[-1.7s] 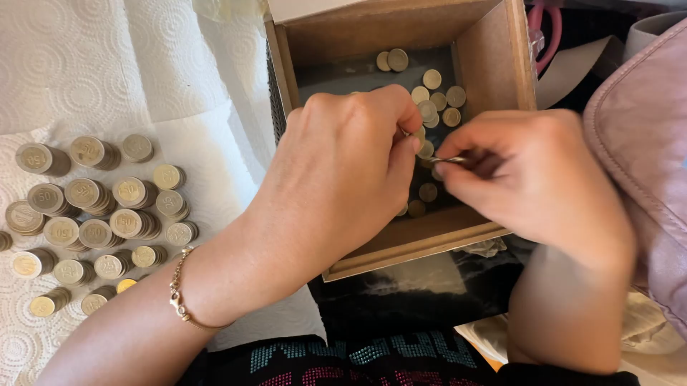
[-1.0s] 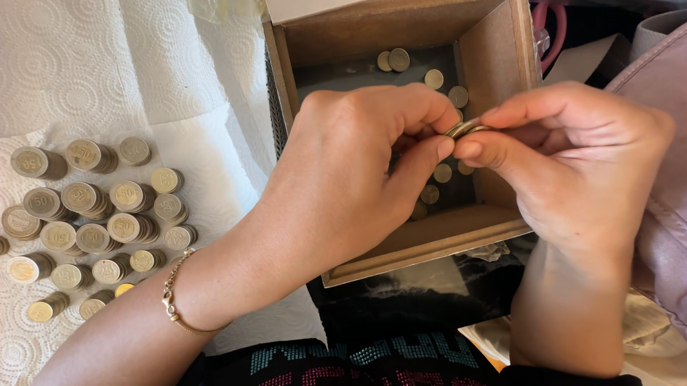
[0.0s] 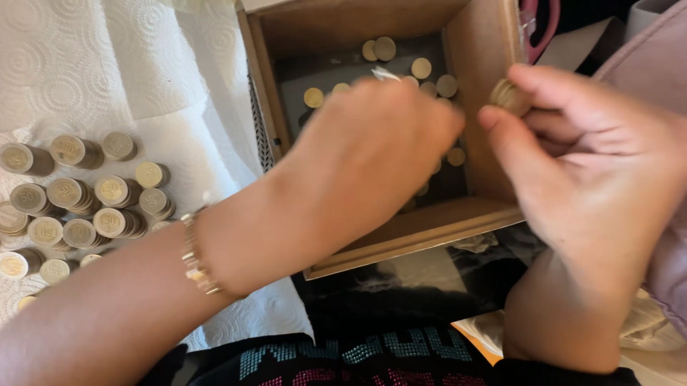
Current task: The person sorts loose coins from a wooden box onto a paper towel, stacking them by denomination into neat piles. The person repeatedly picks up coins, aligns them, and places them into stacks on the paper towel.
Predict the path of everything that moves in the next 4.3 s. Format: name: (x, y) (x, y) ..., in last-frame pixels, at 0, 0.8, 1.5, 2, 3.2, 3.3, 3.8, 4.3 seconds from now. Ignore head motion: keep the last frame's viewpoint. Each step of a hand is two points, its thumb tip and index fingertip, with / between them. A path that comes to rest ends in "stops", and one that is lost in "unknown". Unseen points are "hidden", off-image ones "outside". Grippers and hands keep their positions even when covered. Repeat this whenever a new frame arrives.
small stack of brass coins: (511, 98) (487, 108) (542, 95) (413, 156) (189, 233) (173, 235) stops
left hand: (419, 137)/(410, 142) (463, 91)/(479, 57) (457, 153)/(445, 168) (399, 145)/(400, 91) (4, 235)/outside (21, 234)/outside (270, 133)/(282, 143) (366, 147)/(350, 147)
right hand: (496, 119)/(521, 71) (477, 122)/(494, 83) (517, 106)/(556, 67) (404, 160)/(410, 124) (215, 242)/(218, 226) (199, 266)/(191, 219) (466, 115)/(444, 94) (481, 128)/(479, 110)

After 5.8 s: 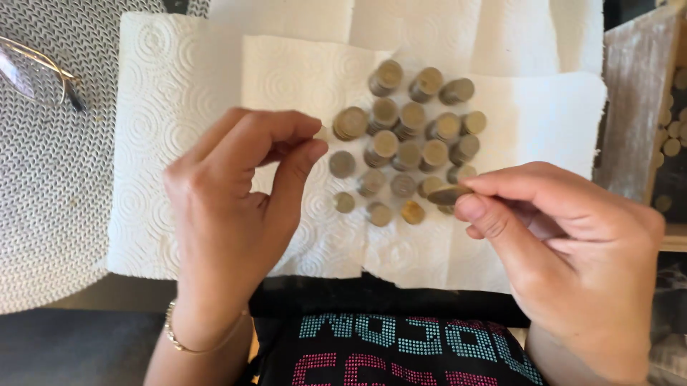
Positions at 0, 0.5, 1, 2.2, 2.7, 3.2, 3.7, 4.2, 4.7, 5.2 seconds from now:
large two-tone coin: (448, 195) (369, 86) (331, 88) (371, 106) stops
left hand: (317, 140)/(312, 130) (289, 156)/(294, 117) (284, 145)/(288, 105) (349, 150)/(339, 134) outside (625, 134)/(621, 144) outside (645, 136)/(636, 148) outside outside
right hand: (459, 208)/(473, 179) (391, 96)/(386, 72) (345, 84)/(337, 65) outside outside outside outside outside outside outside

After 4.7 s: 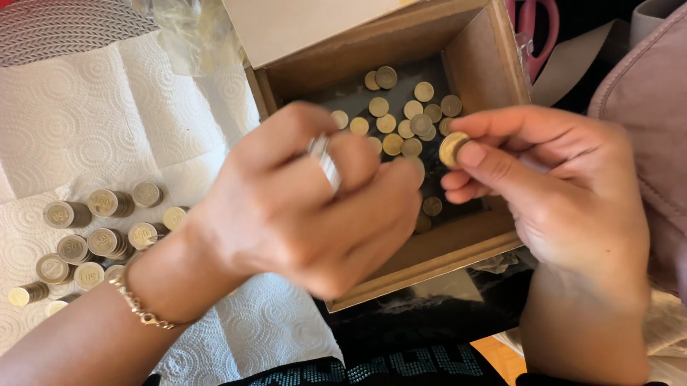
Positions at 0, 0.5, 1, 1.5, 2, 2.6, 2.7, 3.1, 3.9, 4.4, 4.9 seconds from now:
small stack of pale gold coins: (454, 150) (460, 137) (466, 124) (503, 108) (522, 102) (475, 124) (460, 133) (472, 147) (456, 154) (458, 143) (523, 129)
left hand: (408, 162)/(407, 180) (434, 104)/(431, 123) (359, 99)/(358, 120) (363, 153)/(374, 146) (432, 106)/(427, 121) (439, 131)/(443, 128) (433, 147)/(433, 135) (334, 233)/(333, 240) (368, 201)/(364, 217) (417, 139)/(409, 128) (392, 143)/(384, 144)
right hand: (466, 155)/(460, 123) (455, 162)/(450, 135) (473, 129)/(480, 105) (514, 115)/(526, 83) (535, 105)/(546, 78) (487, 135)/(496, 110) (473, 145)/(479, 116) (485, 154)/(494, 125) (468, 161)/(475, 138) (473, 158)/(480, 135) (494, 155)/(534, 105)

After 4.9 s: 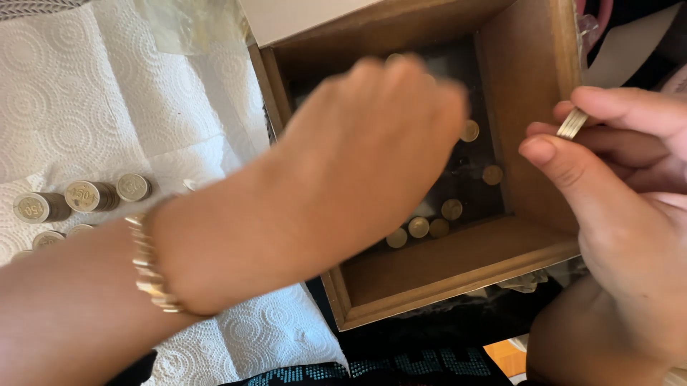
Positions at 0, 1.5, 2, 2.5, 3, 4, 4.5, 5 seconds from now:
small stack of pale gold coins: (572, 123) (584, 125) (538, 140) (562, 146) (564, 143) (517, 143) (512, 140) (506, 141)
left hand: (421, 136)/(412, 136) (394, 144)/(397, 151) (376, 108)/(364, 136) (392, 240)/(404, 228) (386, 245)/(453, 168) (342, 107)/(342, 125) (405, 114)/(388, 137) (431, 98)/(422, 109)
right hand: (534, 152)/(589, 96) (544, 143)/(600, 97) (507, 162)/(557, 114) (529, 169)/(570, 114) (532, 167)/(576, 116) (488, 159)/(523, 127) (486, 158)/(517, 123) (479, 162)/(518, 123)

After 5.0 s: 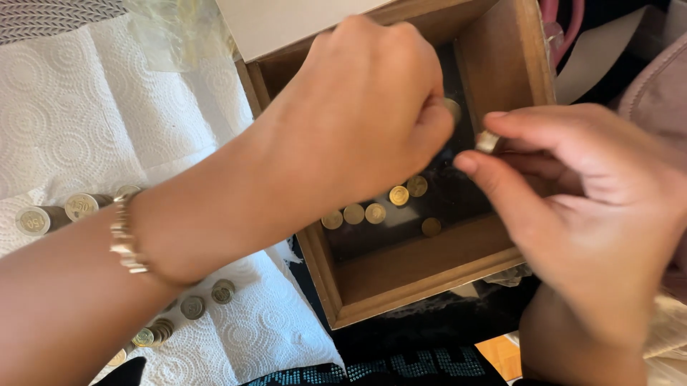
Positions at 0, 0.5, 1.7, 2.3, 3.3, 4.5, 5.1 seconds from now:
small stack of pale gold coins: (487, 140) (399, 275) (213, 331) (204, 326) stops
single pale gold coin: (450, 110) hidden outside outside hidden hidden hidden
left hand: (418, 102)/(410, 112) (194, 354)/(229, 345) outside outside outside/(142, 385) (470, 156)/(465, 164) (456, 146)/(442, 142)
right hand: (463, 159)/(496, 123) (358, 311)/(369, 269) (166, 353)/(160, 336) (164, 346)/(167, 325) (465, 181)/(470, 142) (581, 110)/(598, 89) (499, 151)/(509, 131)

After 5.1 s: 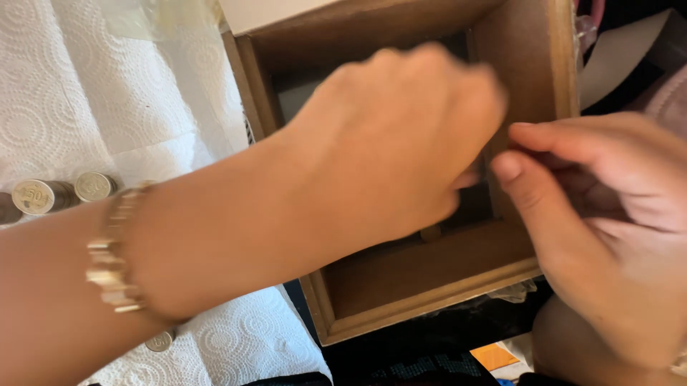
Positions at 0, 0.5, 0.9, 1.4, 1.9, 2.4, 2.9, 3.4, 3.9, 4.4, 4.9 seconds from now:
small stack of dark brass coins: hidden (529, 136) (531, 152) (503, 157) (471, 164) (466, 170) (483, 166) (539, 154) (550, 144) (559, 136) (566, 153)
left hand: (456, 150)/(439, 145) (439, 232)/(437, 237) (421, 193)/(426, 191) (428, 158)/(433, 161) (371, 163)/(372, 180) (379, 182)/(374, 201) (449, 171)/(448, 151) (535, 184)/(530, 160) (507, 156)/(517, 119) (439, 107)/(440, 107) (542, 134)/(575, 112)
right hand: (505, 157)/(519, 134) (556, 134)/(554, 134) (551, 151)/(555, 143) (524, 170)/(504, 157) (490, 173)/(489, 158) (485, 178)/(478, 169) (494, 176)/(484, 164) (525, 160)/(529, 146) (511, 160)/(531, 122) (541, 154)/(567, 113) (531, 160)/(566, 121)

